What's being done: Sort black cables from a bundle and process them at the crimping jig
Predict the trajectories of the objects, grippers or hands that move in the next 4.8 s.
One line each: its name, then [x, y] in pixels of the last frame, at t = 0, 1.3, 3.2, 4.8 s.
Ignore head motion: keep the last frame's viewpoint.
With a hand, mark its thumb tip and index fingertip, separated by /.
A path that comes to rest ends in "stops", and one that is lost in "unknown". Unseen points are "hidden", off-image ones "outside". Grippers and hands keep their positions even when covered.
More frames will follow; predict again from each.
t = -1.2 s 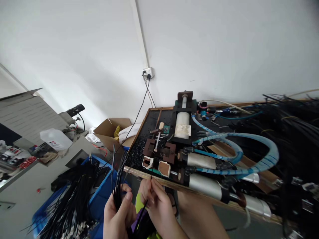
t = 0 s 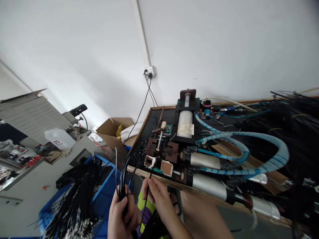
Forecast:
bundle of black cables: [122, 189] [130, 192] hidden [140, 193]
black cable: hidden [149, 183] [155, 173] hidden
left hand: [126, 193]/[130, 192] [139, 195]/[135, 188] unknown
right hand: [148, 176]/[143, 190] [143, 190]/[137, 189] [159, 174]/[154, 185] [156, 193]/[153, 194]

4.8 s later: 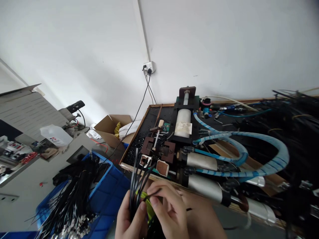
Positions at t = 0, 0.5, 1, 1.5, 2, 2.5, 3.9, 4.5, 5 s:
bundle of black cables: [135, 193] [124, 187] [120, 183] [122, 181] [121, 180] [122, 182] [109, 190] [112, 178] [114, 178]
black cable: [152, 194] [145, 187] [149, 179] [148, 176] [147, 176] [145, 177] [149, 191] [148, 175] [146, 174]
left hand: [144, 202]/[136, 191] [133, 197]/[133, 202] [120, 191]/[126, 197] [121, 186]/[127, 194] [121, 185]/[127, 190] [123, 186]/[126, 188] [112, 190]/[114, 205] [117, 182]/[117, 195] [120, 182]/[119, 193]
right hand: [150, 193]/[147, 195] [143, 190]/[138, 196] [149, 181]/[146, 179] [148, 177]/[145, 178] [148, 176]/[145, 178] [144, 175]/[140, 183] [148, 190]/[149, 205] [148, 174]/[146, 179] [147, 172]/[144, 180]

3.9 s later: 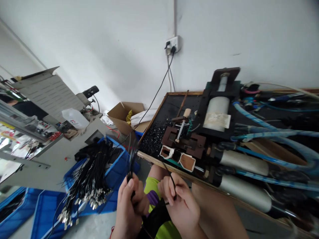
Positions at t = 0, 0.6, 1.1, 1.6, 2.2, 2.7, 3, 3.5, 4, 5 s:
bundle of black cables: [131, 176] [133, 165] [135, 166] [135, 167] [133, 179] [137, 185] [140, 183] [152, 183] [140, 179] [146, 168]
black cable: [173, 184] [171, 167] [168, 166] [168, 166] [162, 189] [165, 183] [153, 174] hidden hidden hidden
black cable: hidden hidden hidden hidden hidden hidden hidden hidden [166, 185] [168, 173]
left hand: [134, 177]/[135, 190] [139, 170]/[138, 182] [141, 169]/[140, 179] [142, 170]/[141, 181] [140, 181]/[141, 188] [137, 183]/[142, 188] [140, 180]/[140, 182] [158, 185]/[154, 188] [147, 178]/[148, 186] [148, 172]/[150, 176]
right hand: [174, 183]/[173, 198] [172, 167]/[167, 170] [170, 164]/[165, 171] [169, 165]/[165, 172] [164, 201]/[165, 217] [162, 190]/[162, 206] [156, 179]/[160, 185] [160, 181]/[158, 182] [169, 178]/[163, 177] [170, 169]/[167, 177]

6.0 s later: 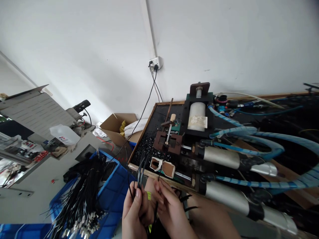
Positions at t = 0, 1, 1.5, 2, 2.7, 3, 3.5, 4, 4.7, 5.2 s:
bundle of black cables: [139, 184] [133, 195] [135, 203] [140, 200] [137, 191] [135, 189] [133, 185] [136, 184] [130, 201] [134, 208]
black cable: [159, 182] [150, 181] hidden hidden hidden hidden hidden hidden hidden hidden
black cable: hidden hidden hidden [157, 192] [161, 184] [162, 182] [159, 178] [159, 178] [148, 182] hidden
left hand: [138, 188]/[142, 190] [133, 198]/[135, 198] [143, 203]/[141, 204] [151, 203]/[146, 202] [144, 190]/[148, 194] [146, 190]/[148, 193] [142, 187]/[144, 191] [140, 185]/[143, 183] [133, 207]/[137, 204] [141, 213]/[138, 210]
right hand: [159, 181]/[157, 190] [146, 190]/[155, 201] [151, 208]/[157, 215] [151, 195]/[143, 198] [161, 177]/[156, 182] [163, 179]/[159, 186] [161, 175]/[158, 185] [160, 175]/[156, 185] [147, 188]/[155, 203] [144, 193]/[146, 202]

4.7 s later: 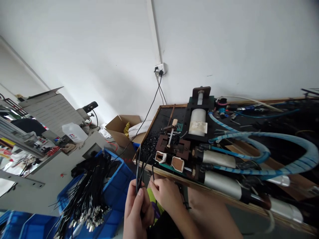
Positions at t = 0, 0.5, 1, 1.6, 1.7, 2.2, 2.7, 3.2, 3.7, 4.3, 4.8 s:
bundle of black cables: [139, 185] [142, 191] [146, 186] [141, 180] [142, 179] [143, 176] [140, 183] [142, 198] [138, 187] stops
black cable: hidden [149, 182] [167, 178] [164, 173] [164, 173] [164, 172] [157, 178] hidden hidden hidden hidden
black cable: hidden hidden hidden hidden hidden hidden hidden [154, 178] [161, 175] [164, 174] [164, 176]
left hand: [142, 187]/[144, 188] [149, 193]/[144, 194] [151, 187]/[153, 195] [140, 178]/[147, 189] [140, 178]/[148, 189] [140, 174]/[149, 186] [139, 179]/[144, 182] [150, 188]/[153, 191] [142, 178]/[148, 191] [143, 174]/[149, 185] [138, 174]/[142, 183]
right hand: [151, 181]/[159, 194] [149, 184]/[151, 191] [162, 185]/[158, 190] [163, 171]/[163, 182] [163, 170]/[161, 178] [164, 168]/[161, 174] [156, 169]/[155, 180] [154, 176]/[151, 187] [162, 168]/[157, 173] [164, 166]/[162, 178] [165, 165]/[162, 178]

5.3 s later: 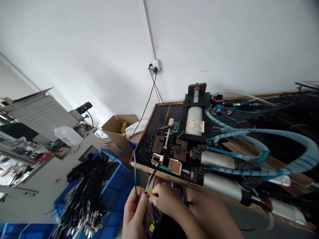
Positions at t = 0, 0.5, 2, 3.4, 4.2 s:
bundle of black cables: [139, 199] [145, 201] [146, 195] hidden hidden
black cable: [150, 181] [156, 180] [160, 176] hidden hidden
black cable: [135, 177] [145, 177] [145, 172] [164, 177] [161, 175]
left hand: [145, 190]/[147, 200] [154, 194]/[155, 199] [146, 190]/[150, 200] [157, 185]/[165, 199] [157, 181]/[165, 194]
right hand: [150, 191]/[158, 201] [157, 192]/[148, 179] [160, 176]/[157, 179] [160, 178]/[158, 177] [161, 181]/[162, 180]

